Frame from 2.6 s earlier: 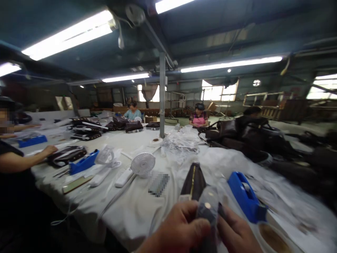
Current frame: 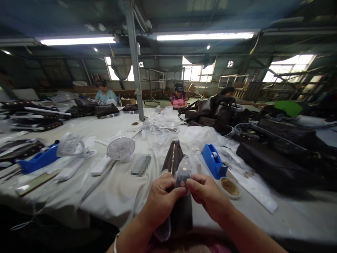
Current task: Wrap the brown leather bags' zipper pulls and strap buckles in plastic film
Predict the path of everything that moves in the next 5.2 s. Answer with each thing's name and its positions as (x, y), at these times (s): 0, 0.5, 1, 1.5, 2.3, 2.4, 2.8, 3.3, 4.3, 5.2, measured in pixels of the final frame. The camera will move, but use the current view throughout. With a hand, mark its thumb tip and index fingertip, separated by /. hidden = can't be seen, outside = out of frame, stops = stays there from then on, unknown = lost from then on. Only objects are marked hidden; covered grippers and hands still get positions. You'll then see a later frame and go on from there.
brown leather bag with buckled strap: (176, 186) (160, 173) (169, 180) (174, 185) (170, 181) (171, 179) (179, 177) (167, 190) (178, 194) (177, 199)
left hand: (186, 188)/(185, 195) (175, 203)/(177, 195) (186, 190)/(186, 196) (185, 181)/(185, 183) (159, 173)/(157, 166) (160, 182)/(158, 171) (177, 196)/(178, 180) (163, 187)/(170, 180) (174, 181)/(172, 183) (173, 176)/(170, 179)

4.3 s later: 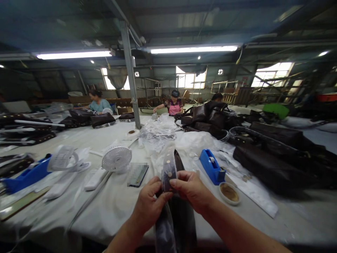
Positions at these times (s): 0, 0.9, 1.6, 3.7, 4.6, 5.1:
brown leather bag with buckled strap: (176, 205) (176, 211) (176, 204) (166, 211) hidden hidden
left hand: (172, 191)/(171, 194) (171, 186)/(169, 189) (161, 209)/(164, 210) (178, 227)/(179, 235) unknown
right hand: (168, 182)/(172, 186) (168, 176)/(172, 181) (171, 174)/(171, 180) (167, 227)/(168, 222) (199, 182)/(202, 180) (204, 189)/(207, 186)

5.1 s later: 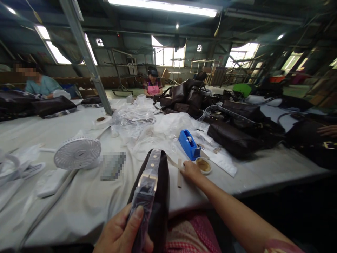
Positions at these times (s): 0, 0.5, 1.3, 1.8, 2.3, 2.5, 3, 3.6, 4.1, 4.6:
brown leather bag with buckled strap: hidden hidden (150, 198) (149, 207) (151, 206) (152, 203) (138, 209) (132, 213) (131, 217) (130, 231)
flat brown strip: (180, 174) (180, 174) (189, 182) (173, 180) (157, 202) (152, 204) (124, 204) (125, 204) (120, 205) (142, 228)
small slim metal tool: (174, 164) (180, 159) (174, 168) stops
right hand: (182, 168)/(184, 165) (184, 162)/(186, 158) (180, 174)/(183, 178) (180, 184)/(173, 189) (164, 205)/(167, 210) (152, 204)/(155, 209) (148, 210)/(153, 217) (148, 207)/(156, 218) (149, 236)/(136, 233) (131, 222)/(131, 232)

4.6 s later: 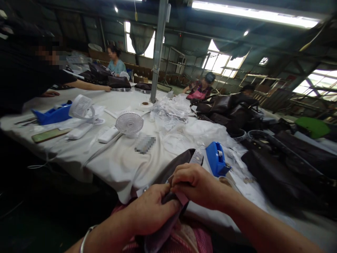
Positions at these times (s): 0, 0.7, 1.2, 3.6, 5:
brown leather bag with buckled strap: (171, 193) (169, 193) (168, 196) hidden (183, 192)
left hand: (184, 200)/(182, 206) (187, 197)/(186, 216) (187, 197)/(188, 213) unknown
right hand: (174, 188)/(173, 194) (177, 188)/(179, 194) (177, 190)/(183, 198) (232, 167)/(232, 171) (199, 195)/(208, 212)

